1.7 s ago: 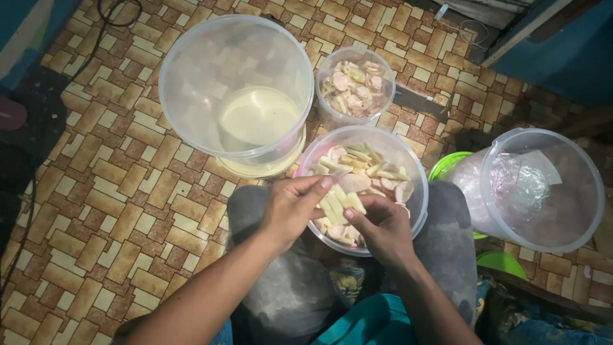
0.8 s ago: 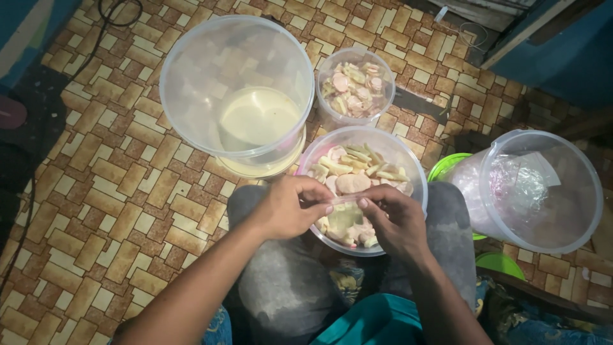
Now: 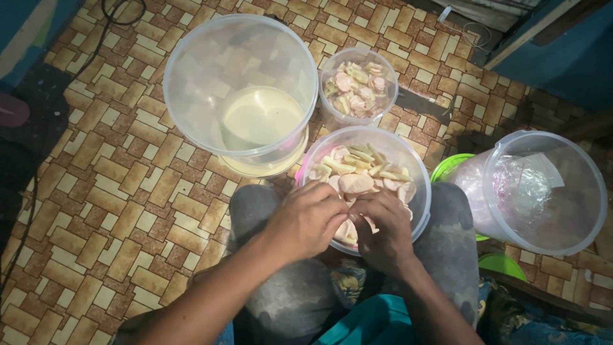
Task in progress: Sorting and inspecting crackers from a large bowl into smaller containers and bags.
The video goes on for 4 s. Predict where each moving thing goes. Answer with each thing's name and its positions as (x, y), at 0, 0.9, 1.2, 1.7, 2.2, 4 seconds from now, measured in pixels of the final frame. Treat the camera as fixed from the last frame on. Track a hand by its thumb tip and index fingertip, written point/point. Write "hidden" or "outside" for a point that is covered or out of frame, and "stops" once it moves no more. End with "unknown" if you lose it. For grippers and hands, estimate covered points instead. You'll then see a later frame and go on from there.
small clear bag of stick crackers: (347, 226) (350, 228) (350, 226) (346, 226) (341, 230) (357, 73)
left hand: (345, 217)/(344, 212) (344, 221)/(337, 218) (335, 213)/(332, 211) (325, 218)/(329, 211) (330, 224)/(335, 216) (608, 303)/(575, 274)
right hand: (352, 210)/(348, 212) (358, 213)/(356, 221) (363, 209)/(363, 217) (370, 218)/(370, 215) (355, 222)/(353, 216) (426, 121)/(428, 108)

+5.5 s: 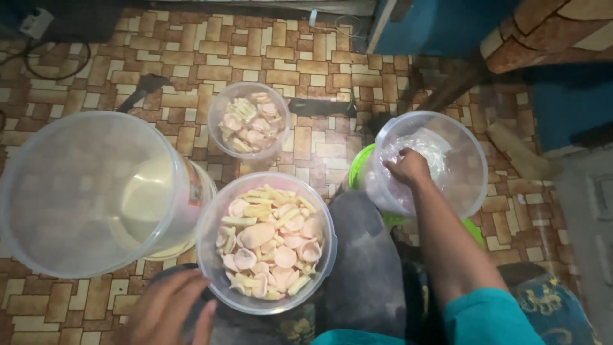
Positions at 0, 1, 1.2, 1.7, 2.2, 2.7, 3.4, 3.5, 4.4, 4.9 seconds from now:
small clear zip bag: hidden hidden hidden (400, 168) (254, 311) (234, 307) (209, 291) (204, 295) (196, 302) (205, 297)
left hand: (210, 314)/(208, 286) (233, 323)/(233, 294) (232, 316)/(235, 283) (235, 323)/(238, 292) (234, 330)/(209, 272) (212, 313)/(184, 298) (191, 311)/(192, 314) (196, 325)/(189, 295) (187, 307)/(180, 288) (197, 303)/(185, 286)
right hand: (388, 166)/(401, 156) (408, 167)/(413, 163) (391, 162)/(396, 152) (406, 154)/(410, 156) (266, 308)/(267, 302) (263, 298)/(263, 298) (222, 284)/(232, 290) (221, 286)/(230, 291) (277, 267)/(278, 263) (226, 305)/(220, 298)

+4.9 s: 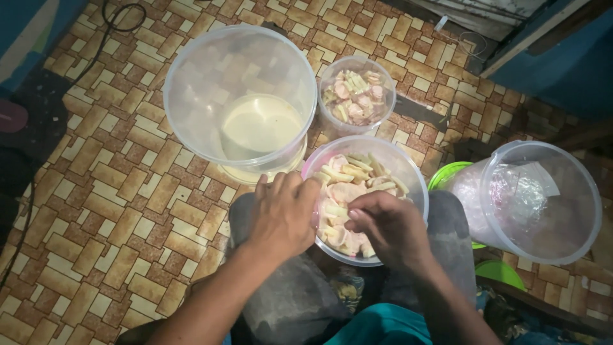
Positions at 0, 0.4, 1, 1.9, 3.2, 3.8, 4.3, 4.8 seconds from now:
small clear zip bag: (324, 205) (321, 207) (331, 190) (332, 194) (329, 184) (336, 190) (328, 195) (335, 190)
pale yellow stick cracker: hidden hidden hidden hidden (369, 191) (367, 190) (349, 195) hidden
left hand: (312, 208)/(313, 188) (320, 214)/(314, 191) (317, 206)/(317, 183) (332, 198)/(334, 178) (313, 189)/(310, 170) (319, 198)/(321, 176) (330, 201)/(326, 182) (328, 192)/(330, 184)
right hand: (348, 216)/(343, 209) (321, 229)/(313, 213) (352, 212)/(342, 198) (351, 210)/(343, 204) (373, 199)/(374, 187) (374, 198)/(377, 187) (352, 205)/(357, 193) (341, 210)/(351, 186)

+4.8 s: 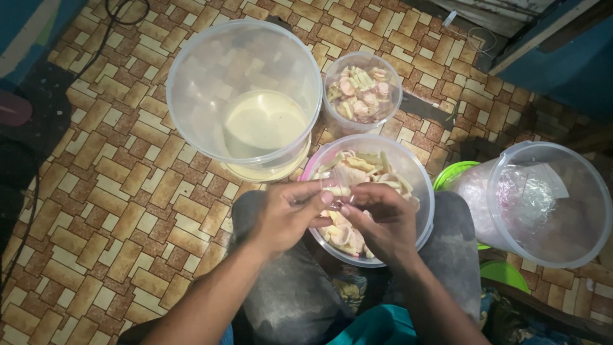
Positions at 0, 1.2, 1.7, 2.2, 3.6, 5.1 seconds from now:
small clear zip bag: (335, 190) (330, 192) (331, 197) (331, 186) (333, 197) (312, 179)
left hand: (329, 192)/(331, 184) (335, 201)/(332, 171) (331, 205)/(324, 177) (317, 184)/(318, 176) (329, 199)/(326, 185) (316, 172)/(313, 155)
right hand: (342, 210)/(352, 186) (362, 203)/(354, 199) (369, 209)/(368, 184) (366, 205)/(369, 198) (362, 200)/(369, 188) (350, 199)/(342, 193)

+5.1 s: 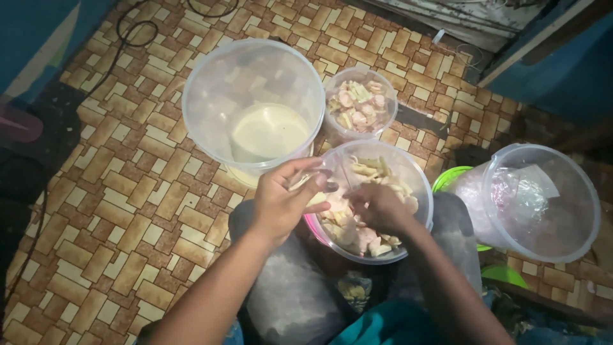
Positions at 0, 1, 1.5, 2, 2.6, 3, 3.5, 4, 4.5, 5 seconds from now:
small clear zip bag: (321, 182) (330, 190) (328, 188) (341, 205) (351, 218) (348, 209) (343, 214) (346, 209) (345, 215) (351, 220)
pale yellow stick cracker: hidden (371, 207) (377, 210) (366, 207) (375, 220) (384, 209) (384, 205) (384, 202) (380, 202) (366, 210)
left hand: (325, 175)/(321, 159) (319, 176)/(321, 175) (325, 188)/(323, 164) (350, 213)/(348, 203) (353, 224)/(359, 222) (348, 217)/(351, 206) (349, 213)/(347, 200) (345, 208)/(346, 198) (345, 215)/(343, 207) (346, 218)/(349, 204)
right hand: (356, 202)/(348, 196) (376, 204)/(377, 194) (382, 207)/(383, 188) (358, 218)/(365, 201) (369, 224)/(372, 215) (377, 217)/(377, 205) (374, 215)/(373, 200) (383, 208)/(390, 196) (384, 206)/(394, 198) (367, 214)/(377, 205)

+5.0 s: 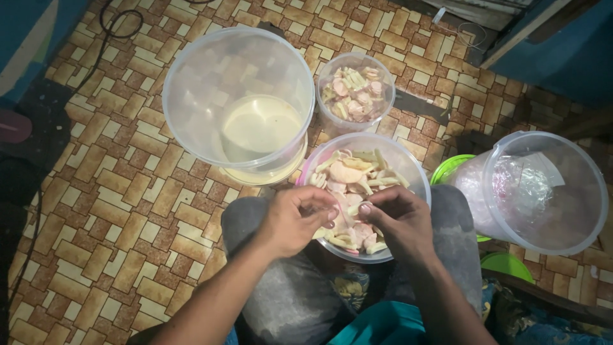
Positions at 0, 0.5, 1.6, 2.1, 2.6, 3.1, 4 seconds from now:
small clear zip bag: (340, 218) (340, 219) (335, 229) (332, 229) (336, 215) (336, 211) (333, 220)
left hand: (334, 217)/(337, 202) (333, 206)/(339, 203) (340, 220)/(344, 196) (332, 201)/(343, 201) (331, 216)/(331, 183) (333, 212)/(335, 188) (332, 197)/(336, 189)
right hand: (357, 212)/(367, 202) (356, 208)/(369, 202) (350, 209)/(355, 205) (343, 214)/(348, 206) (345, 212)/(357, 203) (348, 210)/(358, 200) (337, 217)/(342, 205)

